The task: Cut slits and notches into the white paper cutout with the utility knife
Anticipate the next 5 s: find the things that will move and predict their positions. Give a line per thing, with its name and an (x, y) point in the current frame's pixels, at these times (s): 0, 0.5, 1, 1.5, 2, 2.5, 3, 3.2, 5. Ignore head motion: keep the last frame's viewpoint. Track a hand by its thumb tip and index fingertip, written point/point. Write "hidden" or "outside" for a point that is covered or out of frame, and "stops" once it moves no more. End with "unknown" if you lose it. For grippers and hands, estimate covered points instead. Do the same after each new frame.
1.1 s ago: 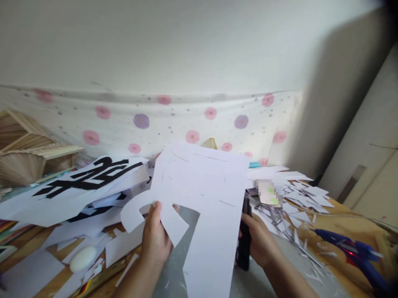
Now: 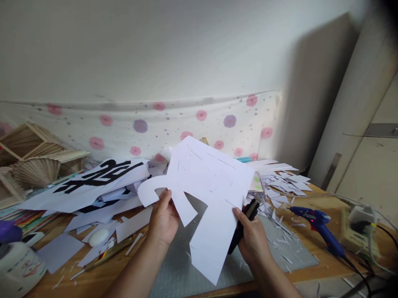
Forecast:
large white paper cutout: (205, 186) (205, 185) (211, 180) (216, 183) (213, 204) (204, 197) (202, 201) (201, 200) (205, 217)
black utility knife: (244, 226) (242, 225) (243, 222) (247, 221) (253, 228) (246, 240) (234, 235) (230, 236) (270, 238)
left hand: (171, 188)/(172, 185) (173, 187)/(178, 186) (190, 201)/(191, 198) (201, 233)/(198, 243) (208, 246)/(208, 260) (189, 229)/(190, 237) (190, 233)/(190, 237) (189, 230)/(190, 230) unknown
right hand: (233, 208)/(237, 208) (233, 209)/(236, 208) (233, 206)/(237, 205) (239, 205)/(244, 206) (241, 212)/(245, 217) (240, 218)/(241, 217) (221, 225)/(222, 220) (216, 225)/(215, 221) (269, 242)/(256, 233)

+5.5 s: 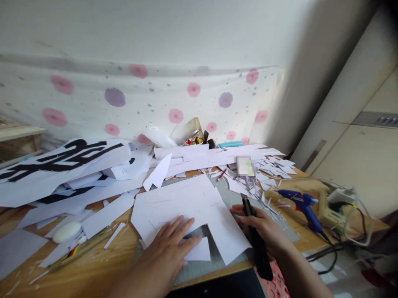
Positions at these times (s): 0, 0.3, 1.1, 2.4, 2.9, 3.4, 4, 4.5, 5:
large white paper cutout: (183, 207) (183, 199) (178, 200) stops
black utility knife: (256, 238) (269, 216) (293, 216) (259, 270) (257, 277) (261, 295) outside (266, 234) (265, 235)
left hand: (177, 261)/(202, 241) (179, 245)/(195, 230) (204, 252)/(216, 233) (206, 244)/(221, 235) (203, 242)/(220, 236) (204, 243)/(221, 236) (204, 242)/(220, 235) (203, 242)/(221, 235) (203, 245)/(220, 236)
right hand: (242, 219)/(234, 209) (256, 204)/(255, 199) (276, 211)/(266, 199) (237, 252)/(229, 232) (238, 258)/(228, 235) (243, 271)/(232, 245) (260, 274)/(254, 250) (245, 236)/(240, 225) (245, 237)/(239, 225)

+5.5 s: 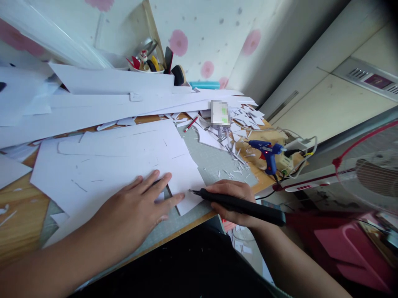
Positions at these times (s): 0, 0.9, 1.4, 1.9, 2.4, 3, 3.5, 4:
large white paper cutout: (117, 161) (117, 161) (117, 161) (117, 161) (117, 161) (117, 161) (115, 165) (110, 165)
black utility knife: (239, 206) (258, 214) (249, 201) (237, 197) (239, 204) (272, 196) (253, 178) (241, 164)
left hand: (158, 208)/(182, 197) (159, 206)/(181, 196) (158, 205)/(185, 197) (159, 207)/(185, 197) (159, 206)/(184, 198) (154, 205)/(184, 198) (163, 219)/(188, 198) (175, 238)/(195, 204)
right hand: (213, 204)/(206, 193) (232, 213)/(224, 200) (221, 202)/(219, 188) (211, 200)/(207, 188) (211, 202)/(202, 192) (256, 202)/(250, 185) (240, 179)/(235, 177) (225, 165)/(229, 160)

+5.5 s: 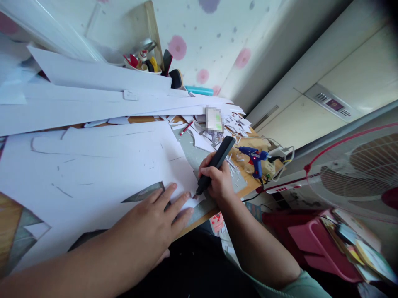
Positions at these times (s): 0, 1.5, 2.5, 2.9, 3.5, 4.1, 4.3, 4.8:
black utility knife: (215, 166) (223, 162) (218, 167) (217, 167) (215, 165) (223, 161) (233, 161) (213, 181)
left hand: (175, 256)/(192, 212) (174, 254)/(190, 213) (173, 252)/(192, 211) (173, 255)/(192, 212) (173, 253)/(191, 212) (172, 252)/(190, 213) (172, 250)/(191, 212) (167, 214)/(178, 189)
right hand: (202, 171)/(206, 166) (212, 161)/(216, 161) (206, 168)/(210, 167) (204, 169)/(207, 169) (202, 167)/(206, 166) (212, 160)/(216, 160) (222, 159)/(226, 159) (216, 198)/(211, 191)

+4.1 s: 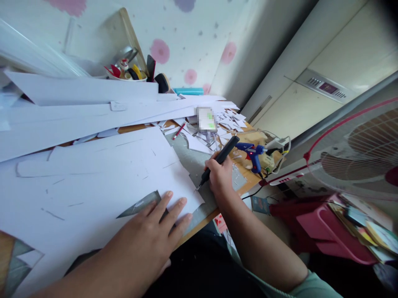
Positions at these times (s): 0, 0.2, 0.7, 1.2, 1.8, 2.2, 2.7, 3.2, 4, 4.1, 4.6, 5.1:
large white paper cutout: (92, 182) (92, 182) (92, 182) (112, 184) (113, 185) (113, 173) (118, 171) (120, 171) (120, 165) (118, 165) (111, 160) (114, 165)
black utility knife: (218, 161) (228, 160) (209, 183) (209, 181) (225, 205) (229, 195) (231, 200) (232, 201) (249, 183) (255, 177) (247, 198) (232, 195)
left hand: (175, 261)/(190, 219) (175, 259)/(191, 218) (166, 223)/(174, 196) (157, 222)/(170, 195) (156, 232)/(174, 198) (153, 229)/(173, 194) (157, 227)/(178, 192) (156, 230)/(180, 195) (152, 236)/(176, 189) (151, 237)/(174, 186) (147, 247)/(183, 194) (158, 262)/(191, 210)
right hand: (207, 162)/(211, 161) (216, 159)/(221, 159) (215, 200)/(209, 194) (204, 203)/(201, 191) (210, 220)/(203, 200) (214, 211)/(209, 194) (210, 203)/(208, 196) (212, 210)/(209, 202) (248, 172)/(228, 175) (259, 164)/(233, 169) (257, 194)/(238, 201) (247, 190)/(222, 198)

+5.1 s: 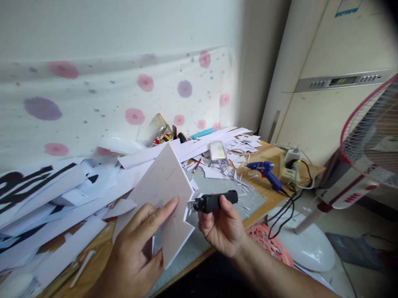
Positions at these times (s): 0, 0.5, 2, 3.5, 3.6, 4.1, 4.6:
large white paper cutout: (157, 192) (156, 190) (146, 197) (151, 198) stops
black utility knife: (213, 201) (247, 195) (204, 208) (206, 216) (205, 217) (207, 219) (204, 225)
left hand: (171, 233)/(178, 202) (169, 228)/(177, 197) (167, 237)/(174, 205) (170, 236)/(180, 208) (170, 237)/(179, 207) (167, 241)/(178, 209) (166, 237)/(176, 208)
right hand: (222, 196)/(208, 204) (240, 198)/(233, 193) (200, 218)/(192, 195) (204, 228)/(191, 211) (203, 228)/(190, 209) (207, 228)/(189, 209) (204, 237)/(185, 211)

